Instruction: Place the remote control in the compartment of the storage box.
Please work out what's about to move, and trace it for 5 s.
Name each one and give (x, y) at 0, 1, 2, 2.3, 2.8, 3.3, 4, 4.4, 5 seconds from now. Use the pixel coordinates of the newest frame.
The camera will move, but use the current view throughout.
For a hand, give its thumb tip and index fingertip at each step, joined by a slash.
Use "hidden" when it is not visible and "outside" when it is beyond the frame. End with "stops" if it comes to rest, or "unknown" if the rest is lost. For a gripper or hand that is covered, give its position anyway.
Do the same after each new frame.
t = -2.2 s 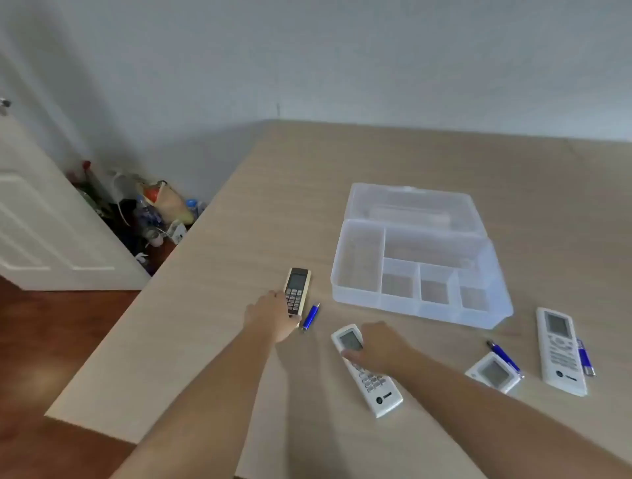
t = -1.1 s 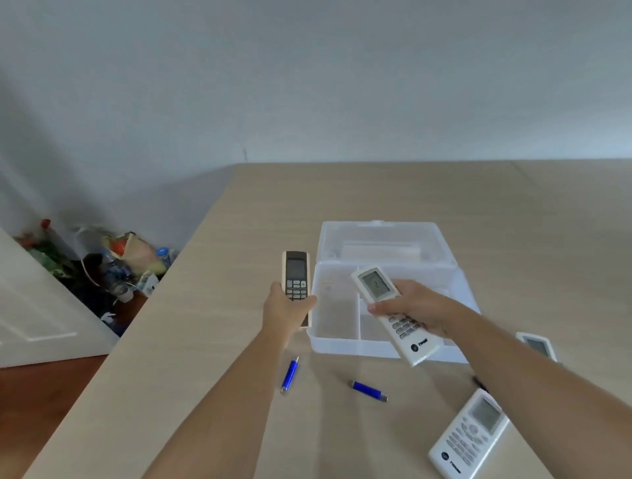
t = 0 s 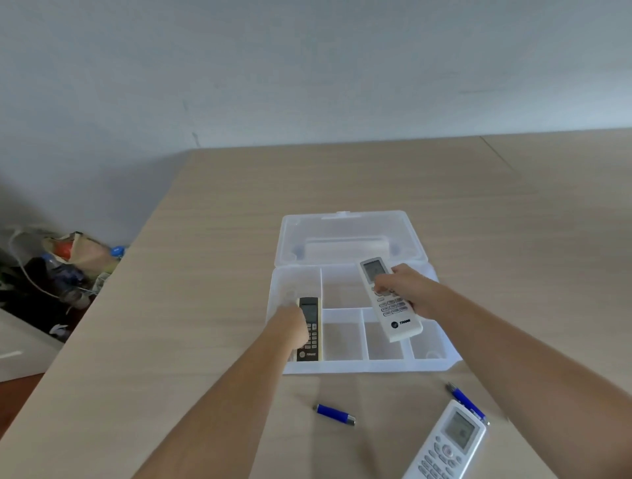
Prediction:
black and cream remote control: (308, 329) (313, 349) (312, 332) stops
white remote control: (390, 299) (359, 303) (368, 305) (368, 305) (368, 305) (368, 305) hidden hidden hidden
white remote control: (443, 449) (443, 449) (441, 459) (421, 446) (362, 296) (286, 243) (322, 256) (358, 273) (367, 294)
white remote control: (516, 358) (516, 358) (505, 372) (495, 371) (468, 265) (367, 284) (363, 297) (363, 297) hidden
left hand: (296, 332)/(293, 305) (326, 317)/(318, 308) outside/(420, 434) outside/(414, 442) (366, 271)/(374, 287) (272, 226)/(273, 230) (296, 247)/(297, 247) (330, 266)/(327, 271) (334, 289)/(328, 290)
right hand: (375, 290)/(378, 281) (364, 293)/(355, 290) (503, 392)/(518, 388) (486, 398)/(513, 393) (456, 284)/(456, 272) (369, 286)/(364, 270) (380, 268)/(369, 267) (392, 266)/(388, 265) (395, 288)/(399, 286)

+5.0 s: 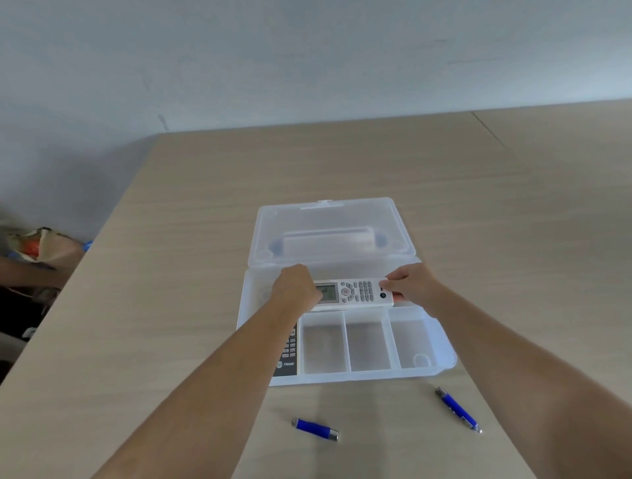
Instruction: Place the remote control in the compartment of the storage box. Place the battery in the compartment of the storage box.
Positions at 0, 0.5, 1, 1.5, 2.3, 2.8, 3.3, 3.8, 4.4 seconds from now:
blue cylindrical battery: (458, 410) (458, 410) (458, 410) (458, 410) (424, 351) (381, 330) (392, 327) (409, 339) (430, 355)
blue cylindrical battery: (576, 419) (576, 419) (576, 419) (576, 419) (518, 331) (425, 336) (428, 343) (431, 348) (431, 348)
left hand: (313, 290)/(307, 291) (311, 297)/(308, 285) (321, 298)/(318, 274) (443, 407)/(447, 393) (428, 371)/(428, 360) (380, 314)/(380, 330) (393, 314)/(385, 316) (415, 337)/(415, 338) (420, 334)/(429, 338)
right hand: (380, 285)/(385, 283) (384, 288)/(382, 286) (404, 265)/(402, 266) (550, 361)/(539, 360) (497, 322)/(487, 288) (427, 333)/(409, 318) (424, 335)/(420, 330) (450, 330)/(446, 326) (446, 331)/(447, 330)

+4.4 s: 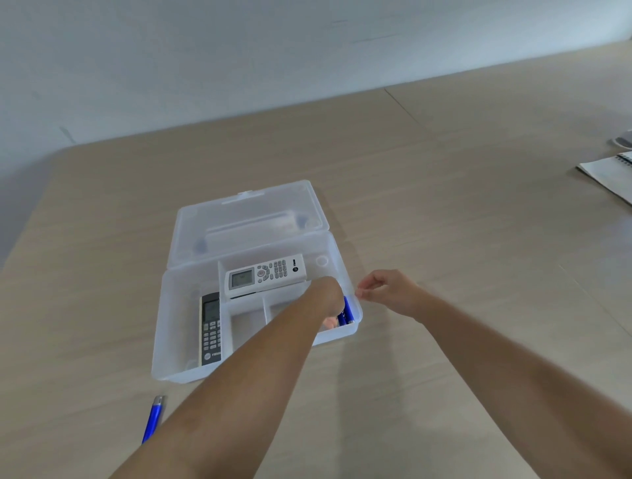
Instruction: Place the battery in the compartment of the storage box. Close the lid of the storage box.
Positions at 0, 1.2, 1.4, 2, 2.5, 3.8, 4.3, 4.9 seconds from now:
blue cylindrical battery: (152, 421) (146, 415) (112, 377) (262, 297) (281, 295) hidden (326, 319) (322, 317)
blue cylindrical battery: hidden (236, 417) (207, 405) (327, 301) (333, 315) hidden (332, 315) (332, 315)
left hand: (334, 300)/(337, 301) (139, 420)/(135, 419) (109, 388)/(114, 393) (264, 301)/(261, 289) (283, 300)/(279, 281) (330, 296)/(325, 296) (330, 295)/(328, 299) (178, 248)/(166, 257)
right hand: (355, 293)/(358, 292) (233, 421)/(226, 405) (204, 407)/(193, 391) (328, 286)/(323, 285) (342, 300)/(338, 304) (365, 299)/(354, 290) (369, 289)/(356, 286) (307, 214)/(316, 212)

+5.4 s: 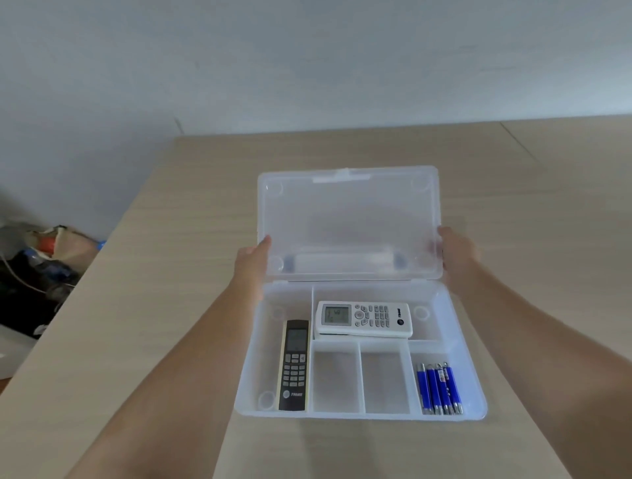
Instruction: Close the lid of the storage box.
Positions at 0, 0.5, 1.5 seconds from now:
translucent storage box lid: (350, 223) (361, 277) (355, 346)
left hand: (271, 234)/(271, 251) (220, 266)/(241, 272) (250, 411)/(249, 395)
right hand: (434, 232)/(429, 242) (484, 279)/(465, 270) (445, 392)/(457, 347)

